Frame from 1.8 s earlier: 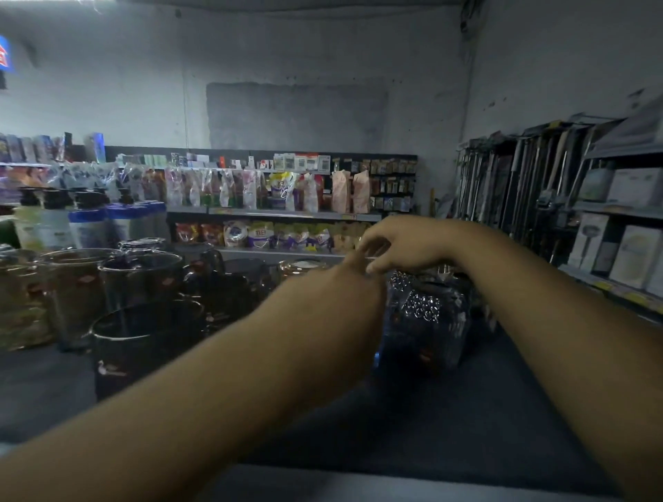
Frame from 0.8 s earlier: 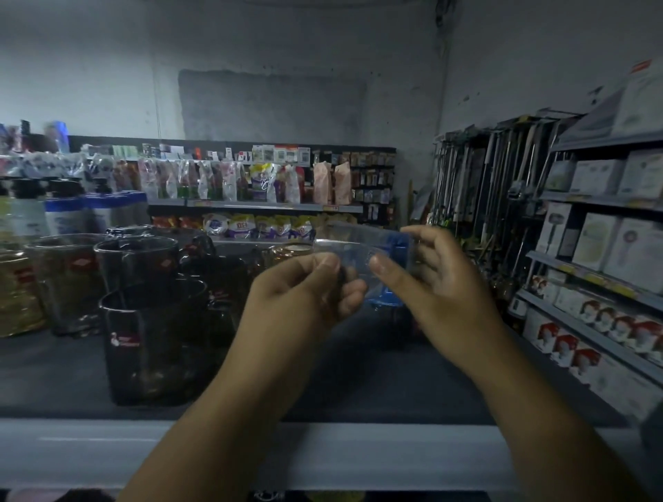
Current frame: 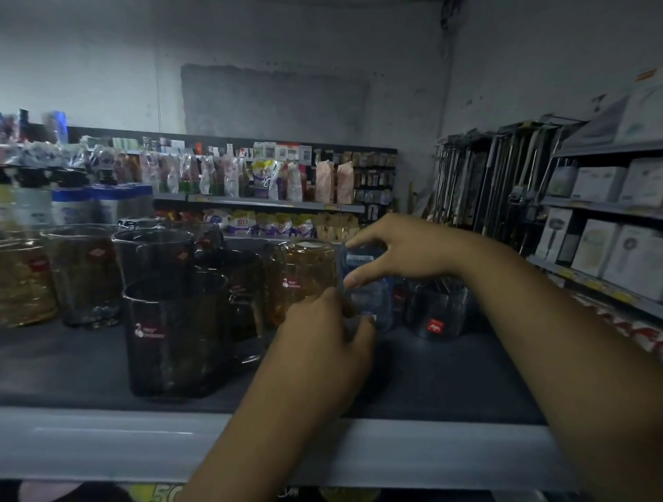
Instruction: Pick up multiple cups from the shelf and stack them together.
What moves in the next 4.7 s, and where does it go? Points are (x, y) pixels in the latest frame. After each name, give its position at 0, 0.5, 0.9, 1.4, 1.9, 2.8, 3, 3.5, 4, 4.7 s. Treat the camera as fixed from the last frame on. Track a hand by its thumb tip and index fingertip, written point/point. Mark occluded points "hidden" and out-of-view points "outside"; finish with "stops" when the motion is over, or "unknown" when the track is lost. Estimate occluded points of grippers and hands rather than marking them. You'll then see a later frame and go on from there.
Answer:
blue glass cup: (369, 292) (374, 291) (378, 295) (377, 295) (378, 293) (368, 296) (371, 295) (391, 284) (360, 302) (360, 302)
clear dimpled glass cup: (436, 308) (436, 308) (436, 308) (436, 308) (444, 302) (427, 296) (428, 295) (426, 309) stops
left hand: (375, 312)/(360, 309) (386, 303)/(370, 248) (371, 292)/(380, 245) (373, 294)/(378, 251) (379, 282)/(377, 242) (377, 293)/(374, 257) (375, 294)/(373, 258) (418, 288)/(406, 250) (452, 318)/(454, 251) (267, 242)/(279, 229)
right hand: (343, 281)/(341, 242) (368, 227)/(361, 225) (376, 244)/(349, 244) (387, 241)/(352, 246) (418, 284)/(431, 250) (409, 329)/(439, 283) (412, 327)/(441, 286) (468, 294)/(479, 251) (468, 304)/(480, 248) (313, 279)/(316, 252)

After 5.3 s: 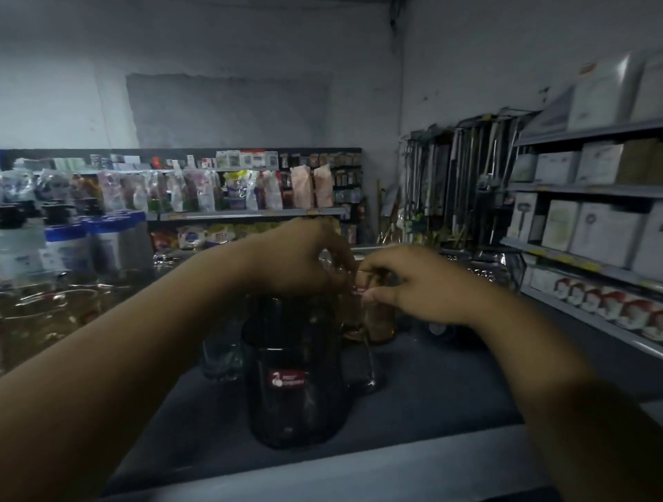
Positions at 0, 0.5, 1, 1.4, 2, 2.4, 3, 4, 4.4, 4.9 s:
amber glass mug: (365, 308) (354, 251) (351, 206) (363, 191) (363, 266) (359, 296) (365, 308) (371, 307) stops
left hand: (350, 278)/(359, 266) (362, 252)/(358, 239) (347, 224)/(343, 215) (328, 199)/(325, 204) (314, 253)/(311, 243) (317, 255)/(315, 251) (329, 272)/(332, 259) (357, 286)/(356, 271) (348, 256)/(340, 254) (308, 243)/(294, 244)
right hand: (361, 298)/(358, 291) (365, 250)/(360, 234) (358, 237)/(379, 170) (375, 189)/(364, 177) (358, 283)/(349, 230) (351, 307)/(350, 262) (370, 302)/(364, 249) (373, 255)/(347, 259) (356, 263)/(352, 268) (327, 244)/(318, 243)

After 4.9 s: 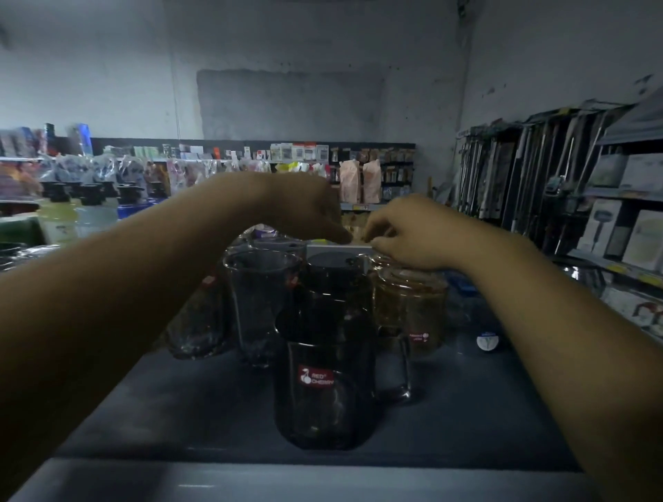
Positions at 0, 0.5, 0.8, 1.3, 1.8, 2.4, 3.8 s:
smoky glass mug with red label: (334, 267) (331, 268) (333, 244) (325, 184) (344, 227) (341, 276) (336, 276)
left hand: (351, 237)/(336, 237) (361, 265)/(338, 261) (360, 213)/(336, 223) (307, 163)/(316, 188) (298, 229)/(273, 254) (302, 235)/(277, 258) (295, 238)/(290, 253)
right hand: (371, 240)/(361, 238) (367, 233)/(363, 231) (370, 216)/(368, 213) (357, 165)/(340, 187) (334, 203)/(350, 201) (305, 270)/(342, 257) (345, 256)/(334, 257)

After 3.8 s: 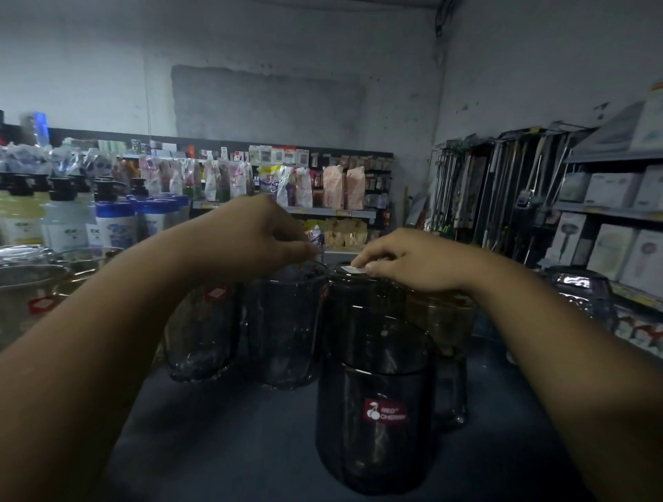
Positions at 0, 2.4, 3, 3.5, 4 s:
smoky glass mug with red label: (365, 308) (381, 369) (415, 374) (449, 334) (396, 350)
left hand: (322, 244)/(314, 260) (430, 467)/(405, 358) (424, 359)/(415, 370) (426, 355)/(448, 377) (389, 416)/(360, 439)
right hand: (365, 264)/(351, 265) (385, 370)/(395, 355) (439, 322)/(431, 323) (481, 306)/(459, 279) (351, 333)/(381, 292)

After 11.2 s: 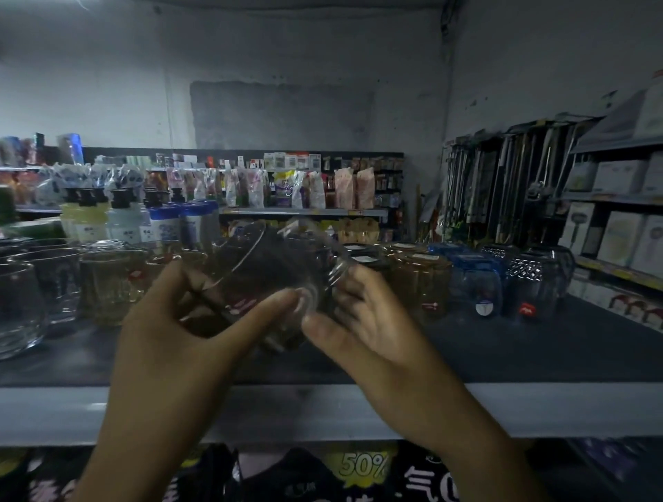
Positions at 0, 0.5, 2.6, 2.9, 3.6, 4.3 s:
smoky glass mug with red label: (271, 282) (395, 287) (385, 302) stops
tall gray glass mug: hidden hidden hidden (295, 235) (287, 173) (308, 222)
left hand: (287, 307)/(239, 293) (334, 298)/(296, 292) unknown
right hand: (306, 317)/(318, 266) (389, 273)/(416, 233) (336, 231)/(331, 220) (326, 225)/(324, 220) (298, 156)/(292, 179) (293, 202)/(314, 200)

